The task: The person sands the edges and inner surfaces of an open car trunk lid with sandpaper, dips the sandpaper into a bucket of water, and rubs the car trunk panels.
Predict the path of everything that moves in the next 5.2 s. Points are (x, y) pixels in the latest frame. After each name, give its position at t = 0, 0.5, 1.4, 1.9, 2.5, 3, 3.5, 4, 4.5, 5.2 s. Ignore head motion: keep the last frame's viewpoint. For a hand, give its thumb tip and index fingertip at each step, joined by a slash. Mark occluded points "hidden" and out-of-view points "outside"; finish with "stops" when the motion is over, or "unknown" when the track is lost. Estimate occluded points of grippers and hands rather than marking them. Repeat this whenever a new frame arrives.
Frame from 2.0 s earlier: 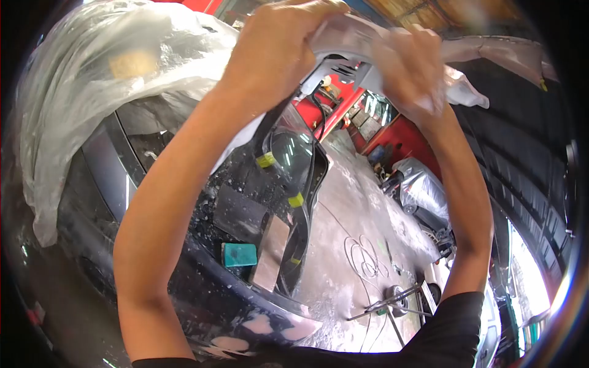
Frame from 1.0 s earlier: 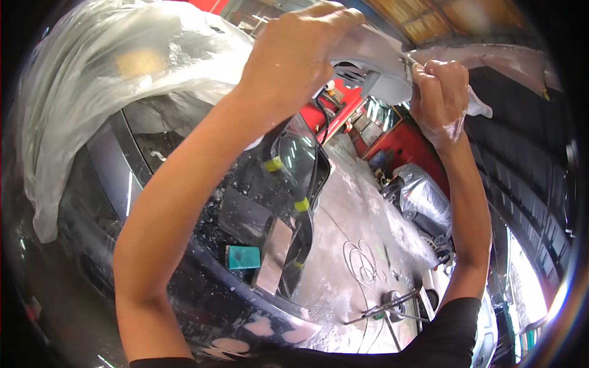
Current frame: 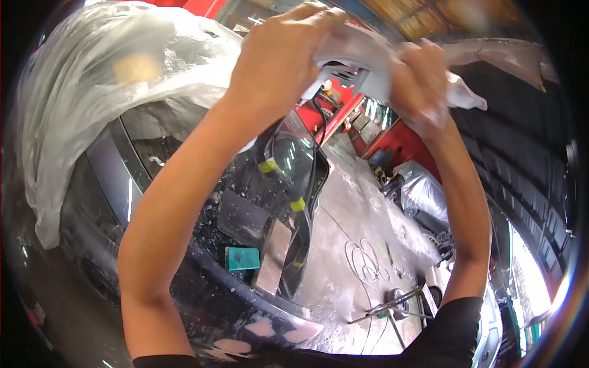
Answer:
small folded piece of sandpaper: (394, 55) (402, 59) (385, 45) (415, 67) (390, 56) (429, 75) (418, 68) (369, 39) (399, 56) (430, 76)
left hand: (305, 41)/(338, 13) (312, 44)/(342, 16) (291, 41)/(344, 12) (300, 40)/(355, 15) (296, 41)/(347, 18) (293, 42)/(343, 16) (299, 42)/(349, 18) (295, 45)/(342, 17) (308, 48)/(342, 20) (298, 46)/(348, 19)
right hand: (387, 77)/(387, 65) (396, 87)/(402, 77) (380, 80)/(379, 65) (406, 85)/(411, 79) (389, 82)/(394, 74) (408, 89)/(415, 79) (405, 87)/(413, 78) (360, 64)/(368, 58) (378, 75)/(388, 72) (421, 98)/(428, 89)

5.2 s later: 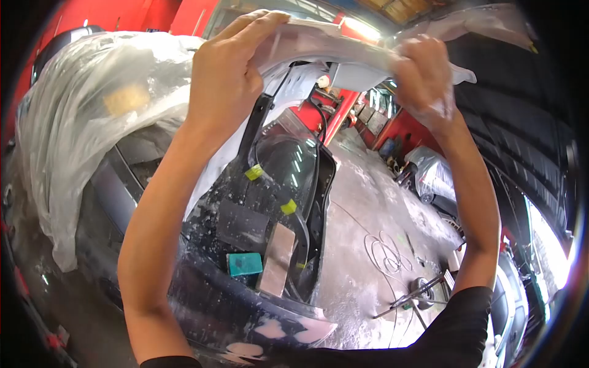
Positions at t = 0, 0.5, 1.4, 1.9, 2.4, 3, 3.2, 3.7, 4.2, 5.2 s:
small folded piece of sandpaper: (394, 52) (372, 42) (382, 58) (367, 60) (321, 44) (309, 195) (308, 289) (303, 323) (298, 326) (297, 334)
left hand: (246, 55)/(285, 16) (239, 55)/(279, 13) (243, 58)/(280, 16) (235, 54)/(275, 12) (244, 53)/(288, 16) (255, 42)/(277, 15) (347, 58)/(350, 22) (360, 50)/(353, 28) (326, 43)/(314, 20) (402, 58)/(388, 50)
right hand: (390, 77)/(393, 65) (368, 69)/(373, 60) (377, 80)/(378, 71) (366, 79)/(366, 70) (333, 73)/(330, 63) (314, 209)/(324, 207) (317, 291)/(319, 287) (302, 328)/(304, 321) (299, 331)/(300, 323) (301, 337)/(300, 330)

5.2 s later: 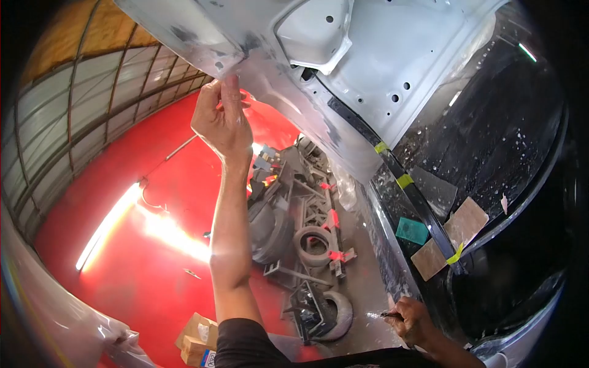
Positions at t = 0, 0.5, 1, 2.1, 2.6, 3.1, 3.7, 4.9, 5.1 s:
small folded piece of sandpaper: (388, 315) (389, 316) (391, 316) (390, 316) (390, 314) (364, 217) (250, 64) (258, 77) (264, 69)
left hand: (231, 76)/(236, 84) (240, 74)/(240, 90) (226, 59)/(237, 77) (262, 62)/(240, 66) (260, 65)/(240, 61) (272, 89)/(259, 77) (268, 90)/(257, 83) (265, 89)/(261, 88) (269, 88)/(264, 85)
right hand: (389, 320)/(394, 315) (386, 322)/(395, 316) (386, 322)/(393, 316) (387, 321)/(392, 316) (385, 320)/(388, 313) (362, 225)/(372, 218) (246, 70)/(265, 65) (259, 73)/(266, 71) (261, 70)/(277, 67)

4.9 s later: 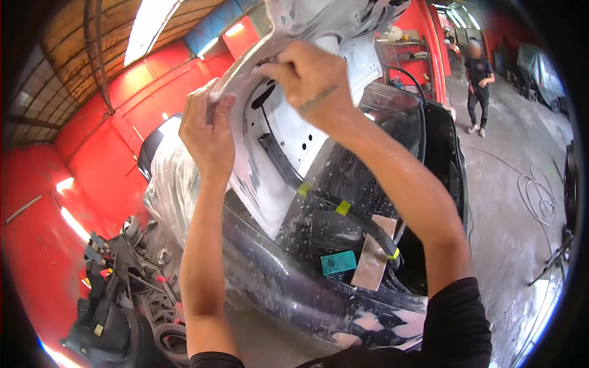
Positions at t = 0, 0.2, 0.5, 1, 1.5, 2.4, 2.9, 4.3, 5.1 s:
small folded piece of sandpaper: (261, 67) (269, 64) (268, 64) (284, 43) (246, 88) (260, 169) (228, 111) (206, 108) (198, 130)
left hand: (231, 93)/(218, 92) (228, 96)/(215, 93) (229, 97)/(217, 94) (230, 95)/(216, 85) (227, 98)/(216, 84) (234, 97)/(214, 82) (216, 131)/(211, 118) (222, 148)/(218, 135) (221, 150)/(213, 137)
right hand: (266, 64)/(285, 64) (265, 63)/(288, 68) (265, 63)/(287, 67) (280, 46)/(299, 44) (255, 86)/(269, 90) (260, 176)/(270, 167) (251, 109)/(232, 106) (224, 116)/(211, 118) (213, 135)/(200, 135)

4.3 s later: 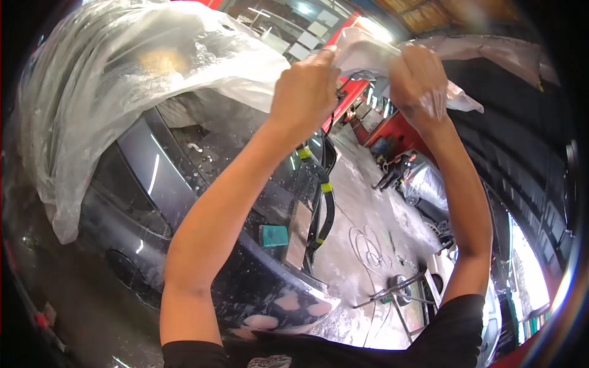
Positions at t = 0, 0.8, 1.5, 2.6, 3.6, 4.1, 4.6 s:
small folded piece of sandpaper: (394, 55) (358, 42) (333, 257) (306, 292) (306, 289) (333, 210) (344, 67)
left hand: (336, 70)/(331, 53) (328, 68)/(324, 48) (386, 56)/(394, 37) (343, 46)/(327, 45) (347, 47)/(331, 45) (335, 224)/(325, 214) (350, 74)/(337, 68)
right hand: (388, 72)/(390, 64) (360, 61)/(359, 48) (334, 265)/(339, 263) (304, 296)/(312, 289) (305, 293)/(312, 286) (331, 230)/(347, 218) (328, 188)/(335, 171)

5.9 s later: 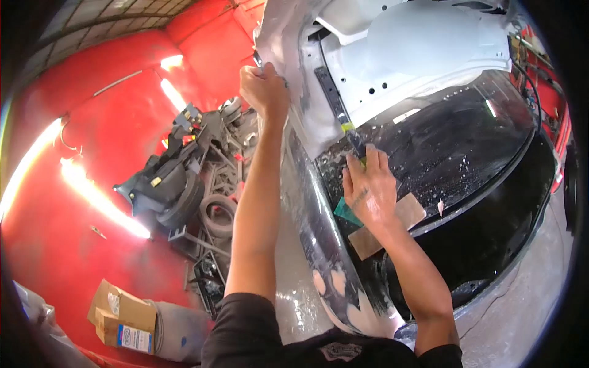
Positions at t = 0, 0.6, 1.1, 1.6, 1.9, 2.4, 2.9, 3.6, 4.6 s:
small folded piece of sandpaper: (259, 61) (257, 56) (260, 62) (259, 53) (259, 52) (259, 61) (258, 50) (261, 66) (259, 46)
left hand: (270, 64)/(263, 75) (263, 55)/(258, 65) (265, 67)/(262, 78) (267, 50)/(260, 60) (267, 51)/(262, 62) (267, 62)/(263, 76) (265, 47)/(259, 59) (269, 65)/(265, 76) (264, 47)/(258, 56)
right hand: (350, 171)/(353, 154) (351, 173)/(354, 160) (352, 173)/(355, 160) (352, 173)/(356, 160) (354, 172)/(357, 158) (352, 173)/(355, 162) (352, 173)/(356, 163) (352, 174)/(356, 166) (355, 170)/(355, 158)

